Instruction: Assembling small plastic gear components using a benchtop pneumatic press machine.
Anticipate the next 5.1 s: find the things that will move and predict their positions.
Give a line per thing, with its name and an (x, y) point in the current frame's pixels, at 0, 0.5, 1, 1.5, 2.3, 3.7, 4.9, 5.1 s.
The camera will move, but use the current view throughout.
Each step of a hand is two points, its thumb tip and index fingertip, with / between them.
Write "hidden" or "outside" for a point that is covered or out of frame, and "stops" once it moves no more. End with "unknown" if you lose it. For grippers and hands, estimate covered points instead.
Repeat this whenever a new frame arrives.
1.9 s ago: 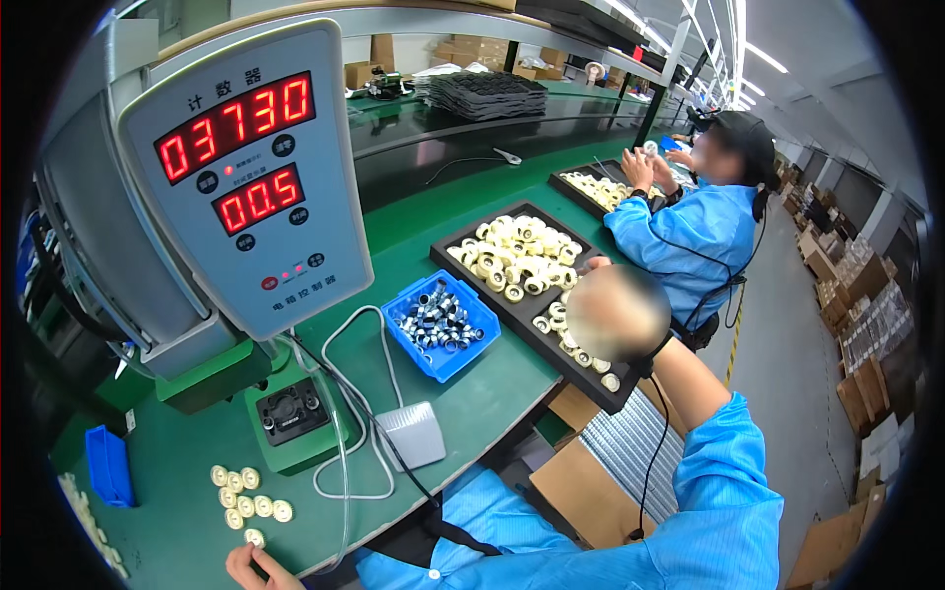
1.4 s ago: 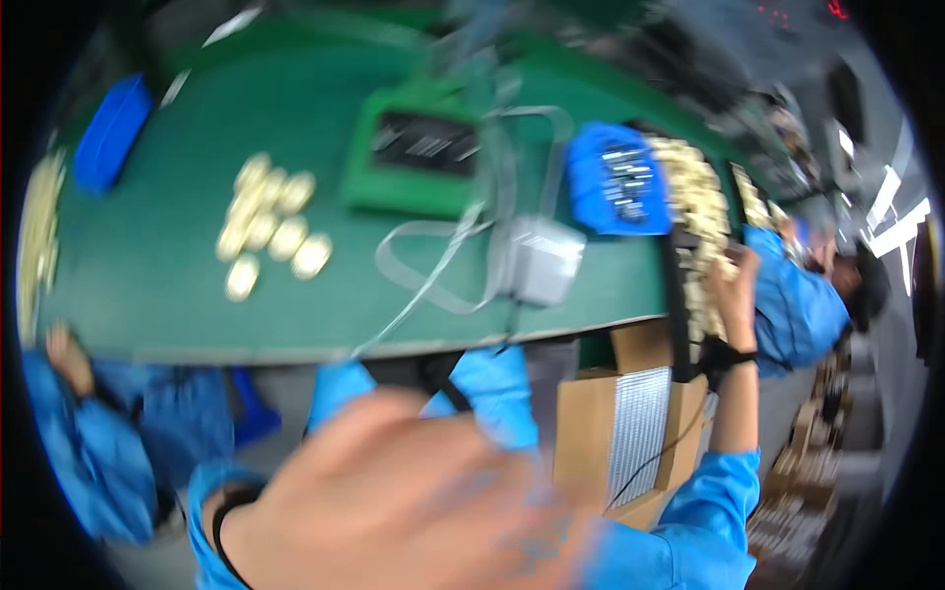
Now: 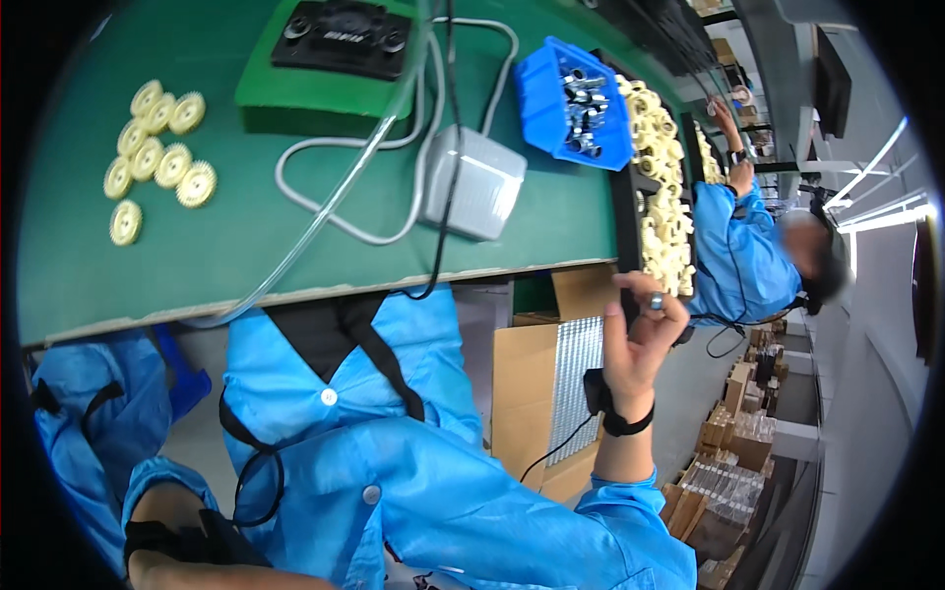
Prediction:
cream plastic gear: (196, 183) (196, 183) (196, 183) (183, 185) (333, 4) outside stops
small metal bushing: (656, 304) (643, 297) (576, 315) (524, 277) (454, 257) hidden hidden hidden
right hand: (606, 308)/(646, 296) (593, 305)/(632, 288) (531, 336)/(571, 310) (514, 285)/(526, 284) (445, 273)/(465, 260) outside (542, 128)/(556, 123) (538, 127)/(551, 127)

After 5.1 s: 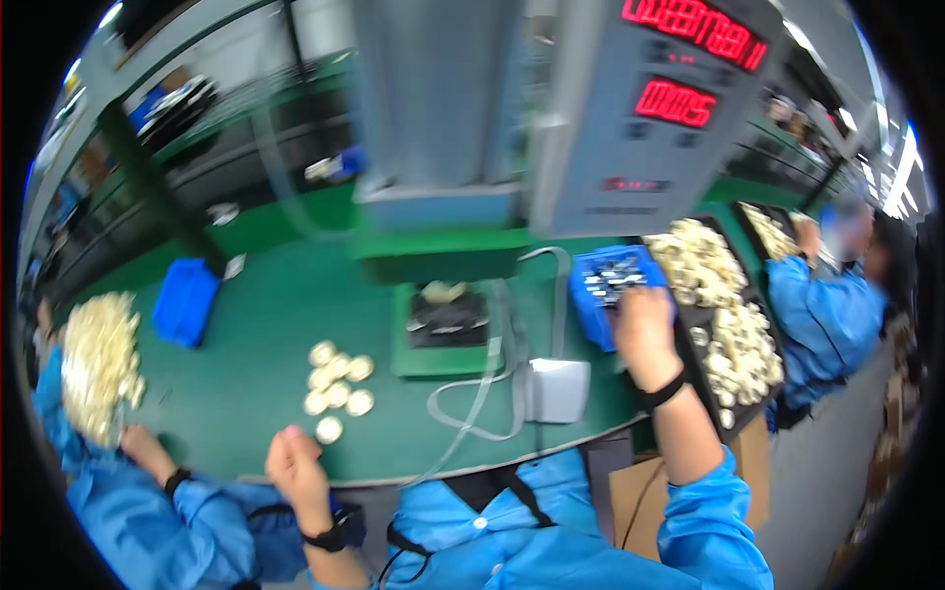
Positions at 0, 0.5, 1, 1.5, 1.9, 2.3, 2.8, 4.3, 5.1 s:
cream plastic gear: (443, 292) (443, 292) (443, 292) (708, 297) hidden hidden hidden hidden hidden
cream plastic gear: (328, 429) (330, 428) (330, 429) (332, 432) (436, 320) (448, 315) (442, 299) stops
cream plastic gear: (316, 403) (316, 403) (316, 403) (316, 403) (316, 403) (316, 403) (316, 403) (317, 408) (448, 314)
small metal bushing: hidden hidden hidden hidden (639, 331) (555, 361) (465, 299) hidden hidden
left hand: (289, 427)/(307, 452) (340, 433)/(330, 433) (341, 441)/(328, 431) (339, 440)/(325, 425) (437, 332)/(429, 299) (447, 339)/(438, 297) (301, 438)/(299, 431) (318, 416)/(303, 399) (448, 332)/(435, 301)
right hand: (611, 312)/(621, 308) (633, 300)/(642, 294) (463, 308)/(508, 238) (679, 296)/(710, 281) (644, 335)/(631, 334) (569, 353)/(556, 343) (484, 305)/(467, 289) (604, 325)/(608, 318) (519, 335)/(543, 270)

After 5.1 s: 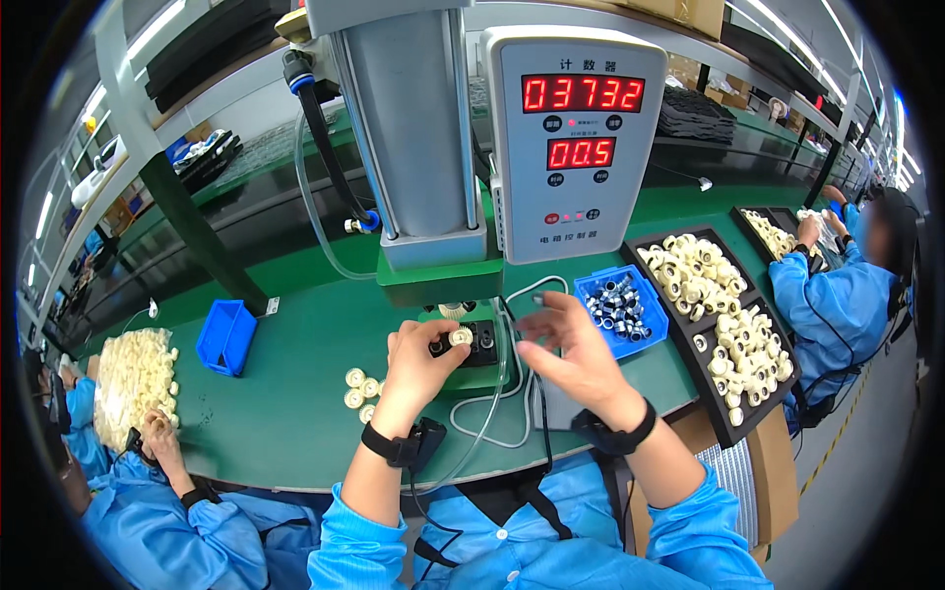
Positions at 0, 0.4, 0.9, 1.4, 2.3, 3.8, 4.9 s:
cream plastic gear: (455, 310) (498, 320) hidden hidden hidden hidden hidden
cream plastic gear: (461, 338) (458, 330) (458, 330) (458, 330) (458, 330) (458, 330) (724, 344)
cream plastic gear: (387, 417) (387, 417) (387, 417) (387, 417) (387, 417) (424, 400) (459, 331)
small metal bushing: hidden hidden (673, 309) (492, 345) hidden hidden hidden
left hand: (463, 355)/(451, 330) (382, 421)/(363, 389) (344, 450)/(339, 438) (352, 452)/(351, 446) (355, 450)/(352, 439) (431, 413)/(418, 389) (453, 345)/(446, 322)
right hand: (520, 350)/(539, 294) (498, 330)/(526, 273) (676, 321)/(671, 302) (496, 352)/(509, 322) (544, 356)/(539, 324) (613, 316)/(618, 310) (710, 344)/(740, 322)

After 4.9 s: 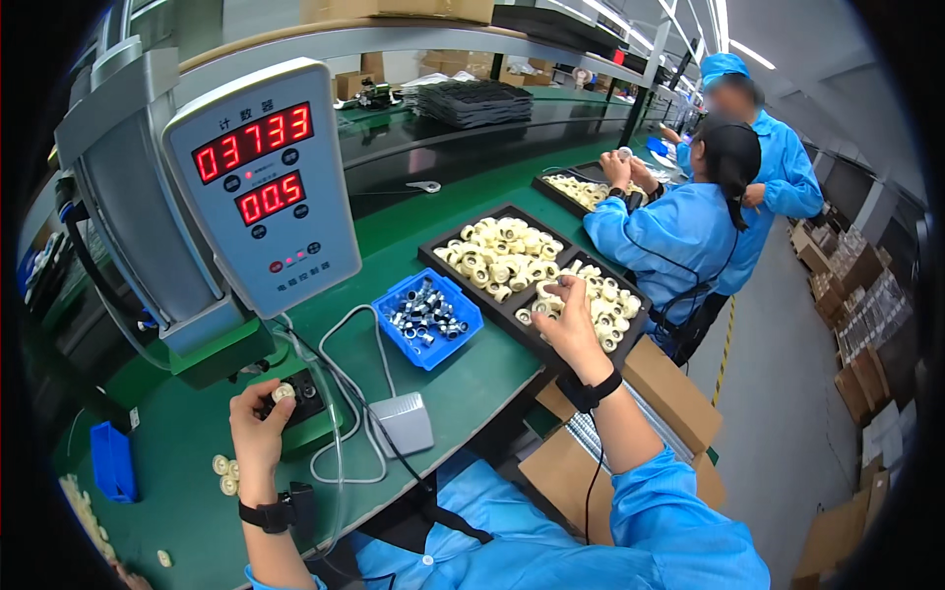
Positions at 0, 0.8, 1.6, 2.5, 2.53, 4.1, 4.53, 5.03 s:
cream plastic gear: (282, 392) (272, 393) (272, 393) (272, 393) (272, 393) (272, 393) (299, 378) (535, 289)
cream plastic gear: (239, 498) (239, 498) (239, 498) (243, 497) (246, 496) (253, 501) (266, 417) (280, 396)
left hand: (287, 406)/(273, 386) (254, 499)/(226, 471) (249, 537)/(232, 527) (260, 514)/(243, 501) (259, 514)/(244, 503) (284, 503)/(263, 493) (297, 420)/(273, 399) (294, 416)/(272, 386)
right hand: (533, 313)/(557, 282) (410, 409)/(413, 389) (273, 373)/(275, 352) (404, 443)/(395, 418) (405, 441)/(394, 418) (329, 406)/(325, 353) (311, 388)/(326, 324) (518, 297)/(544, 264)

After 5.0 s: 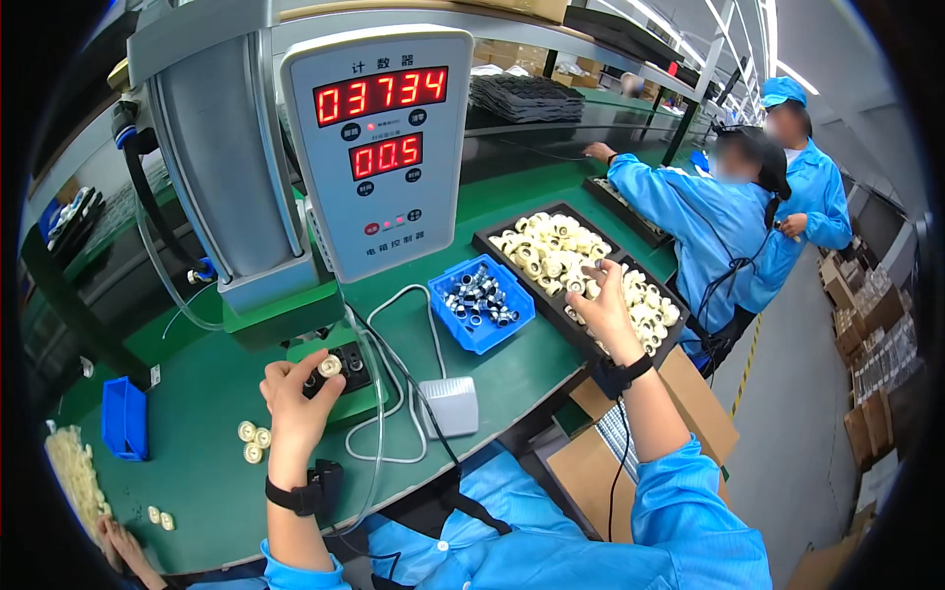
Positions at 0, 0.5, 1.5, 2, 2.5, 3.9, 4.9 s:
cream plastic gear: (329, 366) (315, 362) (315, 362) (315, 362) (315, 362) (589, 292) hidden
cream plastic gear: (253, 453) (253, 453) (253, 453) (250, 453) (257, 465) (316, 359) (316, 359)
left hand: (334, 388)/(314, 356) (280, 495)/(264, 482) (282, 495)/(272, 486) (263, 477)/(242, 454) (268, 474)/(259, 469) (324, 402)/(301, 363) (276, 484)/(276, 478)
right hand: (570, 294)/(598, 265) (360, 374)/(368, 348) (456, 410)/(443, 381) (490, 341)/(488, 332) (484, 318)/(487, 314) (577, 299)/(600, 270) (339, 335)/(319, 329)

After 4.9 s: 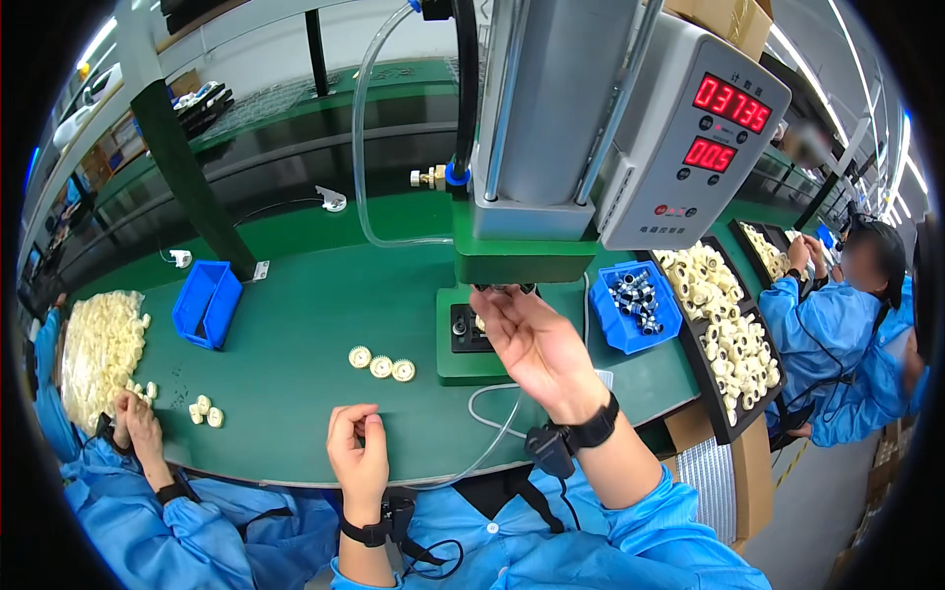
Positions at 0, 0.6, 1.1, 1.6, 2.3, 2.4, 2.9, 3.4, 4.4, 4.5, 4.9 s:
cream plastic gear: (481, 322) (481, 322) (481, 322) (481, 322) (481, 322) (481, 322) (614, 336) hidden hidden hidden hidden
cream plastic gear: (403, 370) (403, 370) (412, 402) (411, 402) (486, 319) stops
left hand: (370, 418)/(373, 412) (392, 410)/(385, 382) (399, 416)/(392, 413) (410, 413)/(389, 387) (488, 335)/(475, 307) (489, 338)/(475, 311) (479, 331)/(472, 310) (479, 347)/(483, 307) (375, 426)/(376, 421) (371, 425)/(372, 421) (362, 424)/(363, 421)
right hand: (520, 293)/(499, 280) (582, 412)/(581, 391) (613, 331)/(614, 324) (633, 334)/(638, 315) (510, 328)/(530, 263) (498, 311)/(521, 252) (603, 350)/(640, 300) (697, 317)/(717, 296) (502, 301)/(508, 281) (528, 325)/(533, 298) (588, 413)/(579, 392)

